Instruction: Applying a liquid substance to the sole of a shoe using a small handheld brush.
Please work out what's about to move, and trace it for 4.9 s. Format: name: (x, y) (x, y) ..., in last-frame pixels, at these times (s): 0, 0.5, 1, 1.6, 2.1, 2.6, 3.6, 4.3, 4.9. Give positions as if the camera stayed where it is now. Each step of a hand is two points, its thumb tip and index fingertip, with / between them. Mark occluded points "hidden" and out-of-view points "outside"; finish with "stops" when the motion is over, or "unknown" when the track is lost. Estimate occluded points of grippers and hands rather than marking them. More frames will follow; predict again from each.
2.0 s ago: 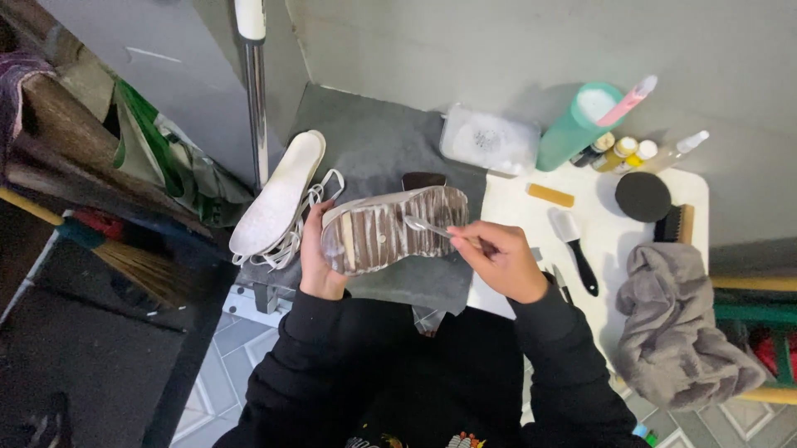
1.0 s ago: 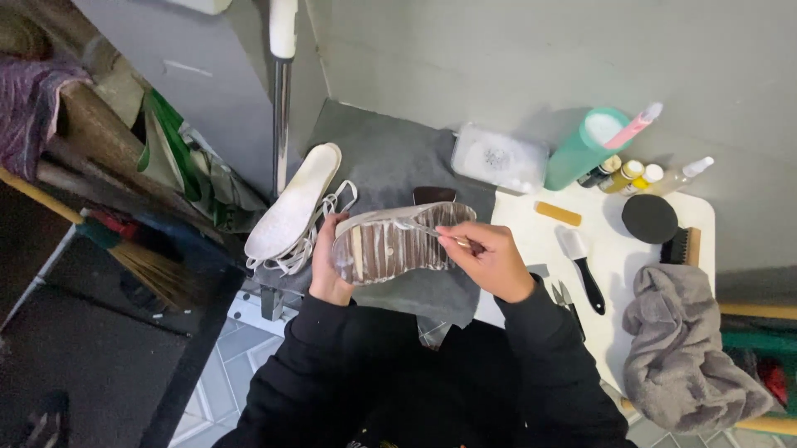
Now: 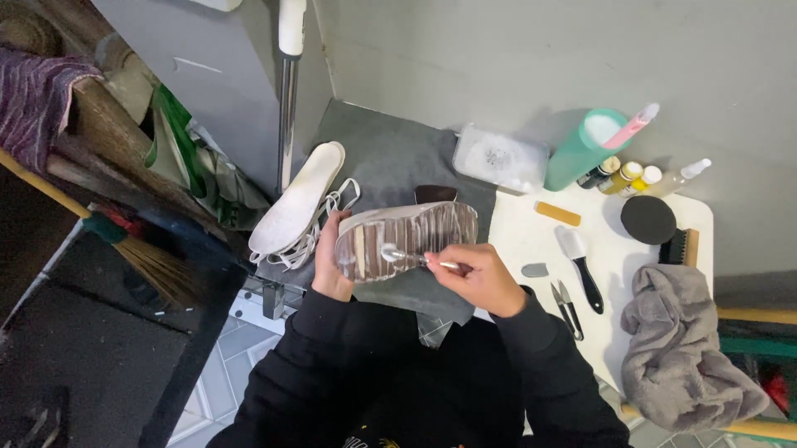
small toothbrush: (420, 258) (420, 234) (424, 266) (407, 278) (394, 245) (400, 271) (418, 238) (427, 231) (425, 279)
right hand: (430, 262)/(435, 272) (433, 242)/(437, 248) (433, 271)/(440, 273) (419, 280)/(423, 286) (412, 248)/(413, 255) (420, 277)/(414, 277) (431, 247)/(432, 249) (438, 247)/(438, 245) (436, 285)/(437, 285)

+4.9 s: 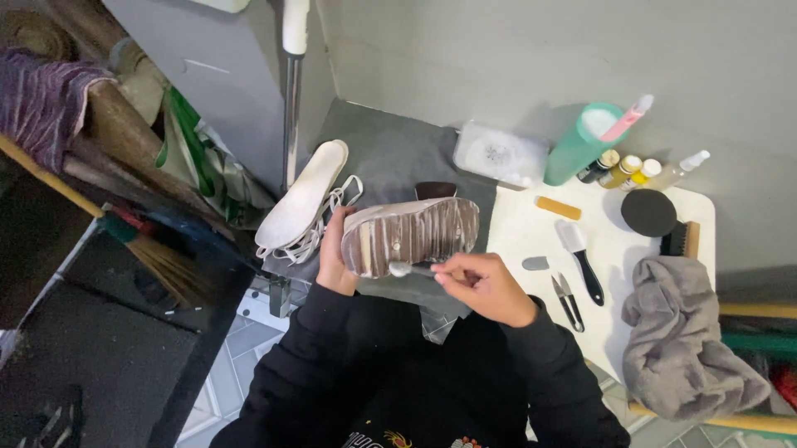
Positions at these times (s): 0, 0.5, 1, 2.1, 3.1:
shoe with brown ridged sole: (410, 235) (409, 237) (409, 233) (405, 246) (404, 251)
small toothbrush: (426, 271) (412, 270) (403, 253) (531, 191) (503, 199)
left hand: (354, 212)/(356, 219) (359, 211)/(360, 220) (357, 208)/(360, 216) (350, 227)/(352, 233) (353, 237)/(355, 244)
right hand: (437, 277)/(438, 277) (422, 277)/(427, 284) (413, 259)/(415, 266) (538, 208)/(535, 195) (506, 214)/(506, 205)

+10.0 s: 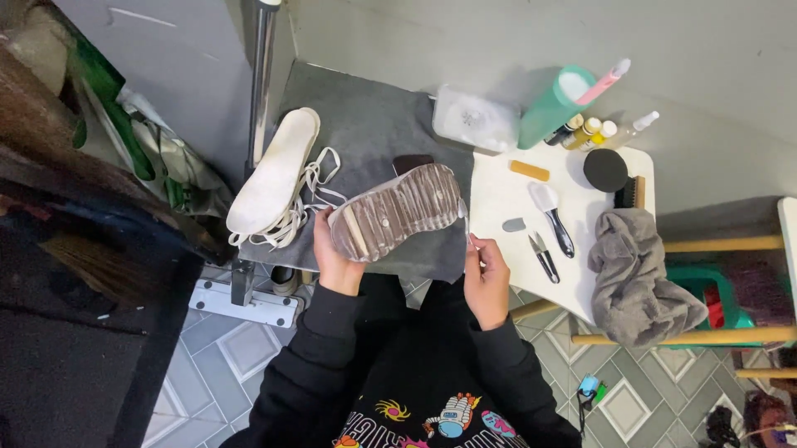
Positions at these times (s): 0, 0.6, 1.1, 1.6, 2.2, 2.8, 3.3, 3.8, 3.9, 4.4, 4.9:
small toothbrush: (467, 229) (418, 241) (473, 222) (454, 219) (419, 236) (423, 230) (476, 198) (454, 199) (480, 194) (423, 210) (472, 185)
left hand: (333, 213)/(343, 216) (335, 209)/(344, 213) (335, 208)/(348, 209) (333, 211)/(345, 212) (332, 207)/(344, 206) (329, 211)/(340, 209) (329, 213)/(341, 214) (338, 211)/(347, 215) (347, 209)/(355, 213) (332, 210)/(340, 210) (340, 196)/(350, 195)
right hand: (474, 247)/(470, 244) (430, 263)/(426, 265) (478, 241)/(472, 241) (466, 241)/(458, 243) (435, 256)/(429, 257) (438, 248)/(434, 253) (478, 218)/(473, 219) (461, 220)/(455, 223) (484, 212)/(476, 213) (434, 230)/(427, 231) (477, 203)/(468, 204)

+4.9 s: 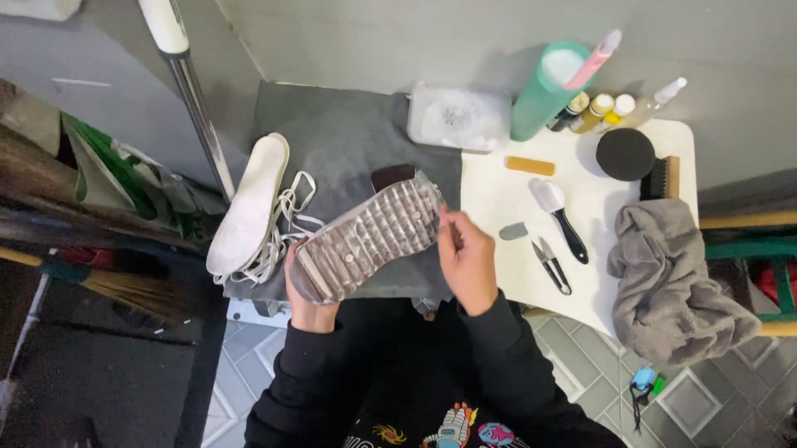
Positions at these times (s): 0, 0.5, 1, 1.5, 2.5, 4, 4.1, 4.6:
small toothbrush: (438, 205) (440, 219) (374, 276) (438, 245) (385, 289) (391, 283) (399, 278) (409, 273)
left hand: (311, 224)/(324, 221) (308, 244)/(319, 241) (310, 239)/(319, 242) (311, 236)/(318, 243) (306, 240)/(313, 246) (307, 243)/(320, 240) (306, 241)/(319, 242) (335, 227)/(344, 228)
right hand: (445, 225)/(437, 226) (444, 235)/(439, 237) (389, 296)/(387, 298) (437, 271)/(432, 273) (402, 311)/(400, 309) (404, 303)/(402, 306) (414, 296)/(412, 300) (422, 295)/(418, 292)

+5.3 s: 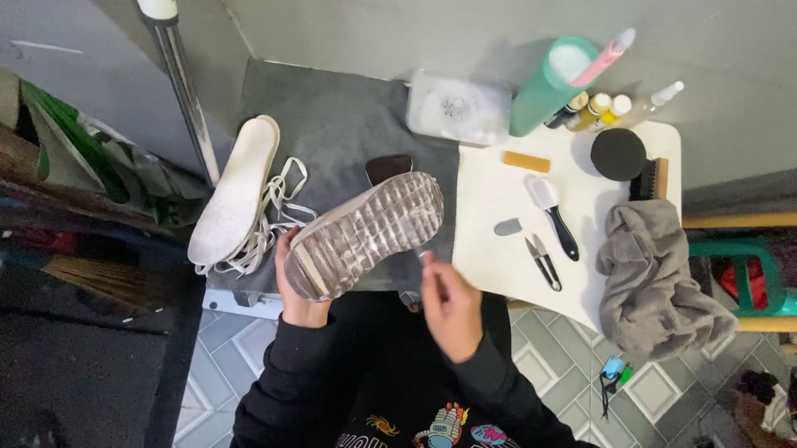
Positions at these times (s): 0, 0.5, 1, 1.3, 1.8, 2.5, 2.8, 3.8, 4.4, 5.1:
small toothbrush: (420, 250) (453, 230) (378, 269) (451, 224) (398, 256) (369, 272) (444, 220) (380, 257) (443, 233) (444, 228)
left hand: (309, 227)/(319, 228) (322, 226)/(336, 222) (293, 230)/(303, 225) (302, 226)/(314, 222) (296, 232)/(306, 227) (293, 230)/(303, 227) stops
right hand: (426, 274)/(421, 276) (455, 249)/(450, 249) (392, 289)/(391, 289) (453, 248)/(450, 241) (408, 278)/(407, 277) (388, 292)/(383, 286) (446, 247)/(444, 243) (399, 280)/(395, 276) (443, 256)/(441, 251) (446, 255)/(443, 248)

